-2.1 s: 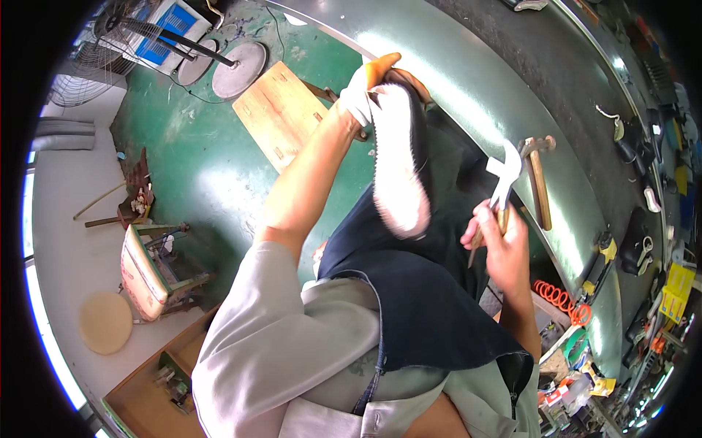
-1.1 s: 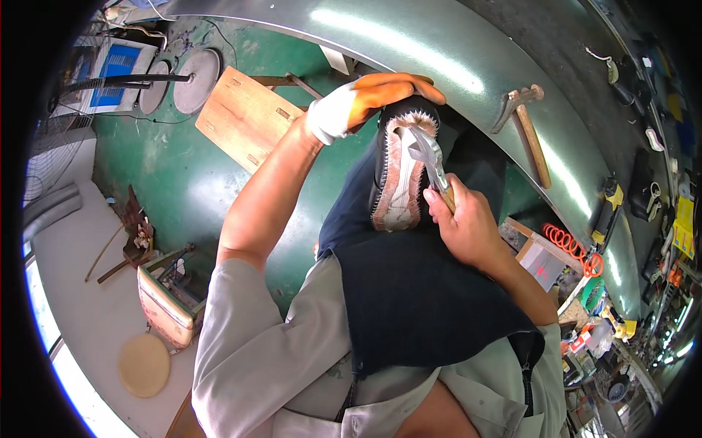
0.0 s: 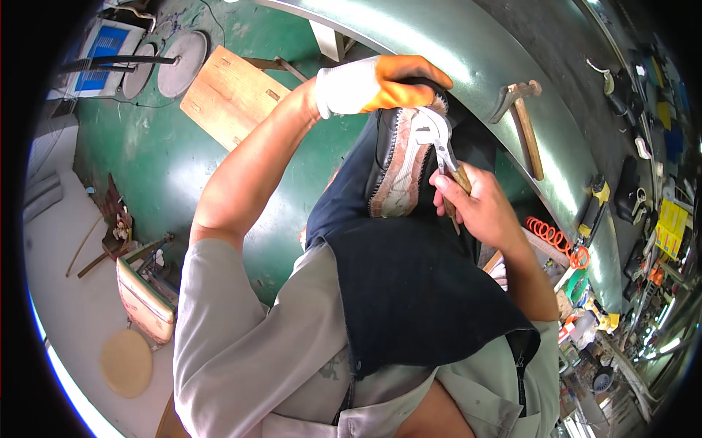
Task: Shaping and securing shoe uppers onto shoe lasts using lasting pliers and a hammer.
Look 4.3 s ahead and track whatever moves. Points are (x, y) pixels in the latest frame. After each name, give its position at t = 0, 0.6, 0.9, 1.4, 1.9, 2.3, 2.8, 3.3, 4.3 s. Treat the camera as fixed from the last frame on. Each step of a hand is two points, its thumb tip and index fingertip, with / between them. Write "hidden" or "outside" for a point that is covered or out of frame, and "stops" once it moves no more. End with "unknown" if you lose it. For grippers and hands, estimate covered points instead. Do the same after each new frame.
black leather shoe on a last: (404, 153) (402, 154) (405, 153) (405, 153) (412, 154) (408, 150) (406, 152) (406, 149) (484, 133)
lasting pliers with yellowish handles: (448, 159) (448, 154) (456, 128) (454, 146) (456, 170) (493, 141) (447, 127) (443, 132) (572, 143)
left hand: (428, 99)/(448, 91) (427, 97)/(445, 85) (423, 92)/(445, 83) (430, 90)/(447, 78) (436, 100)/(451, 78) (422, 108)/(440, 64) (417, 136)/(442, 64) (413, 141)/(444, 63) (488, 136)/(545, 95)
right hand: (439, 179)/(437, 184) (443, 176)/(451, 192) (487, 147)/(495, 141) (470, 171)/(478, 170) (460, 184)/(454, 207) (487, 174)/(484, 163) (450, 152)/(452, 142) (445, 161)/(450, 151) (572, 141)/(583, 150)

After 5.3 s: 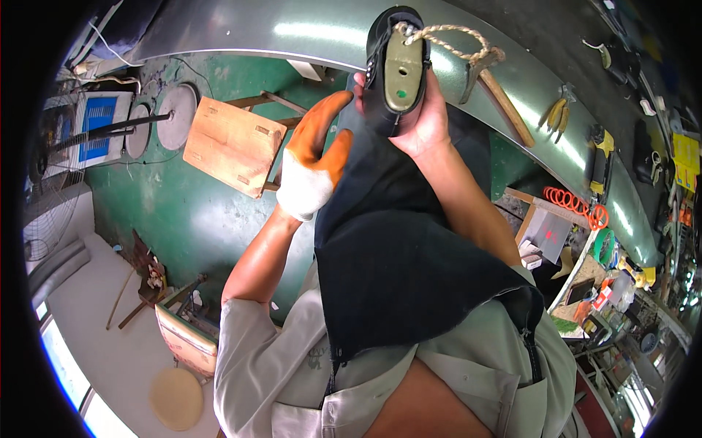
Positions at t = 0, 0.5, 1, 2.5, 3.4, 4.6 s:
black leather shoe on a last: (395, 71) (389, 83) (378, 87) hidden hidden hidden
left hand: (346, 137)/(344, 99) (404, 155)/(368, 83) (353, 152)/(341, 106) (430, 22)/(425, 0) (444, 23)/outside (449, 26)/(438, 1)
right hand: (433, 64)/(377, 57) (418, 110)/(384, 111) (422, 124)/(420, 114) (462, 101)/(474, 80) (458, 102)/(469, 81) (461, 106)/(475, 84)

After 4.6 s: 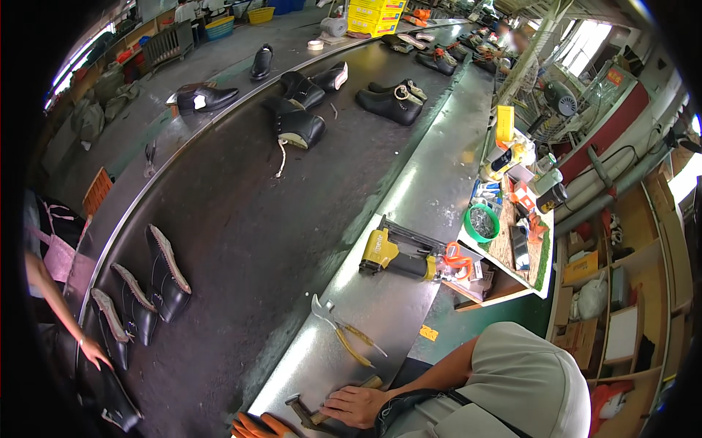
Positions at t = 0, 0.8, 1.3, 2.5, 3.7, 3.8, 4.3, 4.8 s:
black leather shoe on a last: (168, 274) (161, 268) (170, 294) outside outside outside outside outside
left hand: (265, 414)/(240, 417) (197, 277)/(159, 279) (181, 307)/(167, 300) outside outside outside outside outside
right hand: (341, 418)/(321, 407) (345, 411)/(329, 405) (342, 414)/(328, 409) outside outside outside outside outside

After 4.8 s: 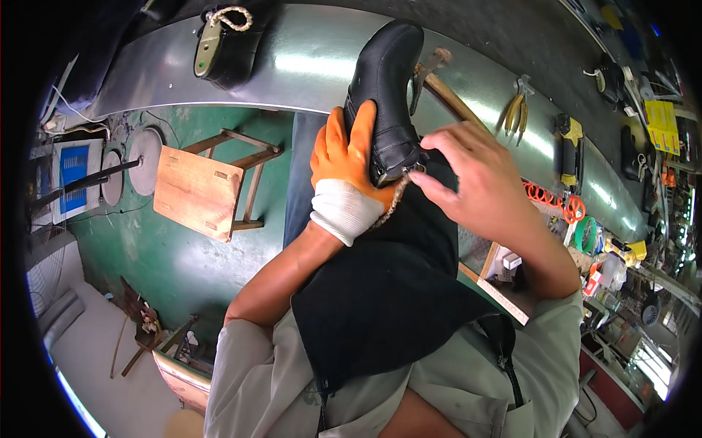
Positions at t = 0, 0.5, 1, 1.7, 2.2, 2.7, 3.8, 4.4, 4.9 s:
lasting pliers with yellowish handles: (516, 106) (516, 106) (516, 106) (516, 106) (521, 108) (427, 184) (417, 179) (380, 191) (373, 206)
black leather shoe on a last: (386, 104) (397, 103) (390, 101) (352, 101) (349, 107) (353, 100) (369, 113) (347, 102) (354, 105)
left hand: (395, 178)/(370, 104) (392, 181)/(375, 103) (393, 177)/(354, 99) (374, 190)/(328, 107) (356, 180)/(320, 113) (387, 163)/(336, 107) (372, 30)/(357, 32) (328, 149)/(358, 134) (329, 141)/(362, 119)
right hand: (429, 169)/(436, 142) (432, 159)/(432, 140) (426, 168)/(435, 166) (478, 98)/(488, 79) (509, 108)/(526, 93) (417, 211)/(405, 212) (395, 200)/(408, 198) (379, 213)/(390, 202) (382, 223)/(390, 210)

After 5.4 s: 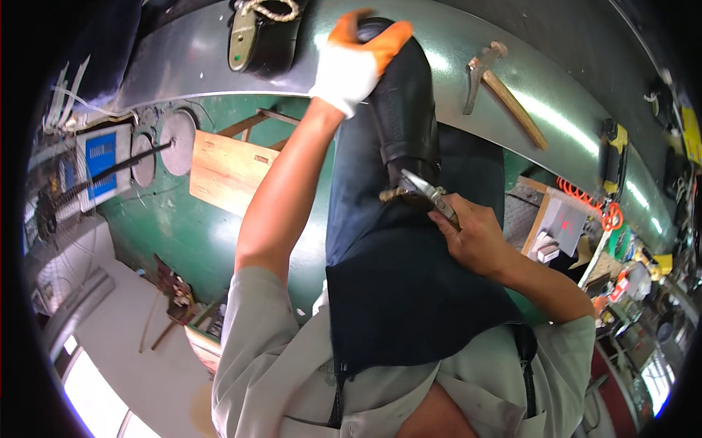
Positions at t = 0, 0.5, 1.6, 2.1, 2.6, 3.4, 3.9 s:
black leather shoe on a last: (267, 33) (267, 33) (267, 33) (290, 52) (266, 21) (607, 50) (615, 63)
lasting pliers with yellowish handles: (435, 197) (578, 125) (569, 134) stops
black leather shoe on a last: (404, 112) (413, 116) (417, 99) (435, 102) (436, 67) (618, 74) (635, 93)
left hand: (399, 21)/(365, 6) (441, 24)/(422, 19) (408, 19)/(387, 25) outside (252, 33)/(252, 22) (607, 73)/(597, 40) outside
right hand: (431, 219)/(439, 209) (565, 137)/(576, 133) (434, 189)/(461, 111) (443, 136)/(438, 111) (460, 50)/(415, 66) (620, 75)/(616, 88) outside

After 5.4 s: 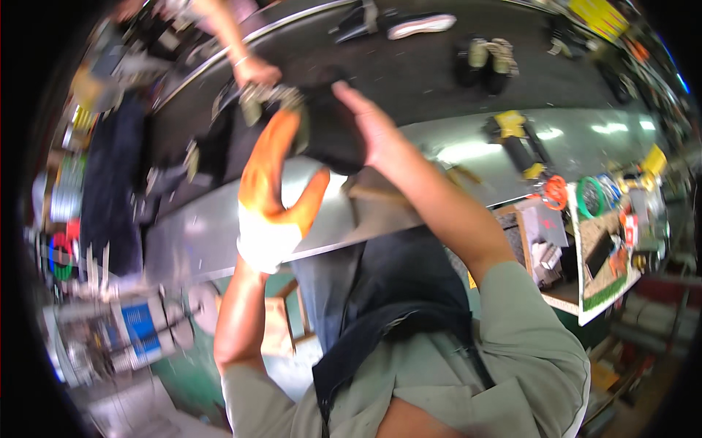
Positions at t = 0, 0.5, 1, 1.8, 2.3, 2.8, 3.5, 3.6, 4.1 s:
black leather shoe on a last: (324, 126) (262, 215) (262, 236) (301, 260) (307, 250) (319, 242) (330, 233) (328, 235) (315, 258)
left hand: (317, 175)/(294, 120) (234, 281)/(220, 254) (256, 271)/(230, 236) (362, 275)/(310, 261) (367, 279)/(312, 265) (367, 285)/(316, 265) (282, 292)/(281, 265) (287, 281)/(292, 258) (296, 224)/(322, 215)
right hand: (338, 83)/(307, 97) (290, 163)/(258, 185) (287, 190)/(265, 198) (343, 283)/(336, 280) (351, 301)/(348, 290) (355, 306)/(361, 254) (399, 192)/(338, 223) (398, 189)/(336, 222) (336, 260)/(355, 259)

